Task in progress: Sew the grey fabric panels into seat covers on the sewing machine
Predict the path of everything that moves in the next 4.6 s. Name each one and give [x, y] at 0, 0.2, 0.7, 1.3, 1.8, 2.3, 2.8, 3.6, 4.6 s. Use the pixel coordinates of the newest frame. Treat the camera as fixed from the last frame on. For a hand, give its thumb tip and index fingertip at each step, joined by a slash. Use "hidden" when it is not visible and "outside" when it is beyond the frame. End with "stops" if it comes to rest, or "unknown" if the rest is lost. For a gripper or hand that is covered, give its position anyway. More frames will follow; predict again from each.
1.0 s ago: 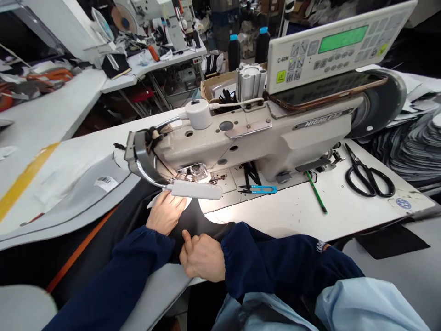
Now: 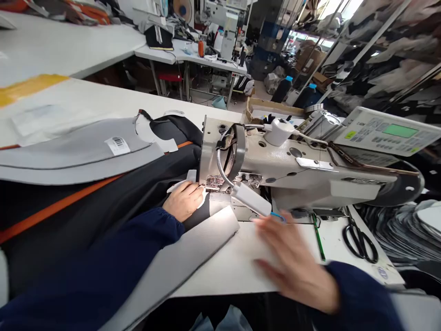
black and grey seat cover with orange stripe: [103, 204] [102, 205] [104, 204] [100, 205] [94, 212] [91, 210] [97, 205] [83, 213] [95, 202]
small curved light grey fabric strip: [186, 185] [187, 186] [188, 188] [188, 189] [186, 192] [190, 190] [196, 197] [174, 180] [158, 183]
left hand: [195, 197]/[202, 196] [196, 197]/[201, 197] [193, 203]/[202, 202] [194, 203]/[205, 201] [191, 208]/[203, 204] [198, 209]/[202, 210] [186, 200]/[203, 195] [209, 198]/[212, 179] [192, 202]/[200, 201]
right hand: [233, 258]/[226, 227] [195, 262]/[186, 228] [201, 266]/[196, 245] [241, 212]/[236, 201] [187, 303]/[190, 256] [184, 295]/[189, 248] [201, 219]/[200, 204] [200, 221]/[199, 205] [199, 227]/[198, 213]

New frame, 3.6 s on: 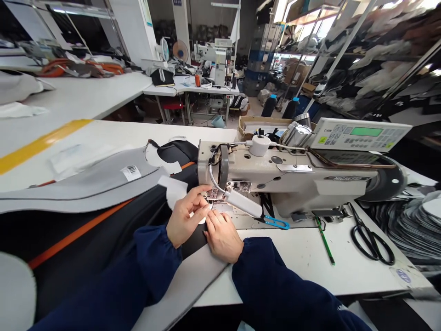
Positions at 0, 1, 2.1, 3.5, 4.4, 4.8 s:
black and grey seat cover with orange stripe: [110, 225] [117, 218] [115, 223] [114, 230] [119, 224] [113, 229]
small curved light grey fabric strip: [179, 193] [167, 198] [176, 205] [178, 209] [174, 210] [171, 222]
left hand: [208, 206]/[211, 190] [197, 214]/[204, 212] [200, 215]/[209, 210] [200, 217]/[210, 211] [201, 216]/[210, 207] [208, 217]/[210, 218]

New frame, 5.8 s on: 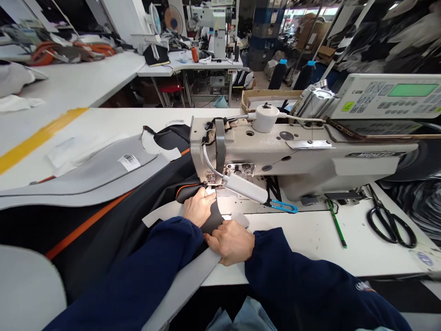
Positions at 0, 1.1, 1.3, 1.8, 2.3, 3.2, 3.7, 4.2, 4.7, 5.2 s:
black and grey seat cover with orange stripe: [116, 216] [117, 216] [114, 221] [113, 221] [118, 214] [123, 204] [120, 207] [123, 198] stops
small curved light grey fabric strip: [174, 210] [169, 205] [163, 201] [177, 220] [180, 215] [188, 195] [202, 205] [206, 197] [209, 200] [210, 198]
left hand: [212, 199]/[215, 197] [200, 199]/[212, 194] [203, 201]/[207, 203] [205, 211]/[210, 213] [208, 208]/[209, 216] [192, 201]/[201, 203] [203, 215]/[211, 216] [207, 205]/[210, 210] [203, 218]/[210, 218] [210, 212]/[210, 214]
right hand: [214, 257]/[206, 238] [214, 253]/[203, 232] [213, 253]/[203, 232] [215, 255]/[211, 241] [216, 250]/[212, 239] [220, 239]/[220, 207] [208, 257]/[210, 232] [208, 240]/[214, 225] [230, 261]/[211, 258] [217, 256]/[202, 245]

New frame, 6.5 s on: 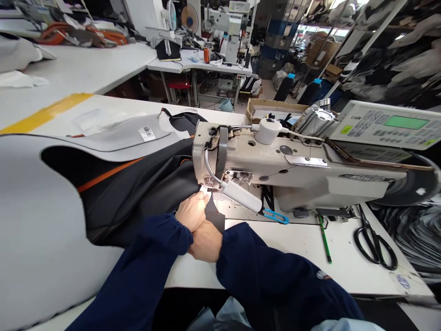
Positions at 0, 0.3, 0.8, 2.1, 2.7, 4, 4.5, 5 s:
black and grey seat cover with orange stripe: [117, 184] [119, 182] [121, 178] [122, 177] [124, 174] stops

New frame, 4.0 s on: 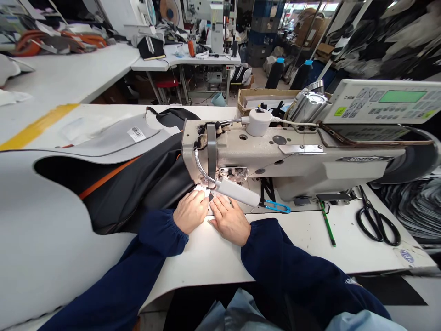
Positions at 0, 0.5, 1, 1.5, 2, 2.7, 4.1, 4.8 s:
black and grey seat cover with orange stripe: [117, 184] [116, 184] [118, 182] [115, 182] [118, 180] [121, 178] [103, 190] [18, 300]
small curved light grey fabric strip: [204, 192] [205, 194] [204, 193] [204, 193] [204, 192] [205, 194] [212, 197] [172, 233]
left hand: [207, 203]/[206, 205] [194, 201]/[202, 198] [203, 200]/[202, 205] [206, 200]/[207, 202] [200, 198]/[209, 197] [199, 195]/[207, 200] [145, 224]/[152, 213] outside
right hand: [210, 218]/[210, 203] [205, 222]/[201, 212] [193, 237]/[195, 213] [186, 239]/[189, 214] [182, 232]/[186, 212] [175, 230]/[176, 217] [191, 246]/[191, 230] [202, 271]/[198, 254]

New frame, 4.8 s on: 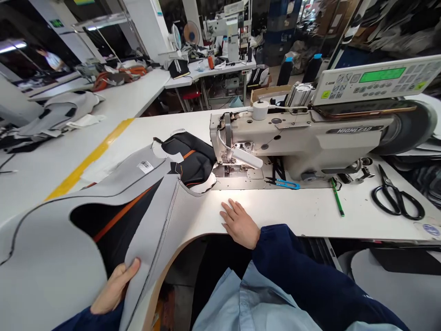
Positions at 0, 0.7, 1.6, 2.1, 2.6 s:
black and grey seat cover with orange stripe: [131, 211] [139, 207] [139, 206] [129, 212] [119, 218]
small curved light grey fabric strip: [203, 186] hidden hidden hidden [179, 198]
large black scissors: [394, 196] [394, 196] [393, 196] [337, 221] [202, 199]
left hand: [143, 257]/[137, 283] [184, 236]/[160, 199] [192, 227]/[197, 223] unknown
right hand: [224, 223]/[220, 213] [260, 201]/[256, 195] [386, 195]/[394, 192] [311, 227]/[304, 204] [201, 214]/[198, 189]

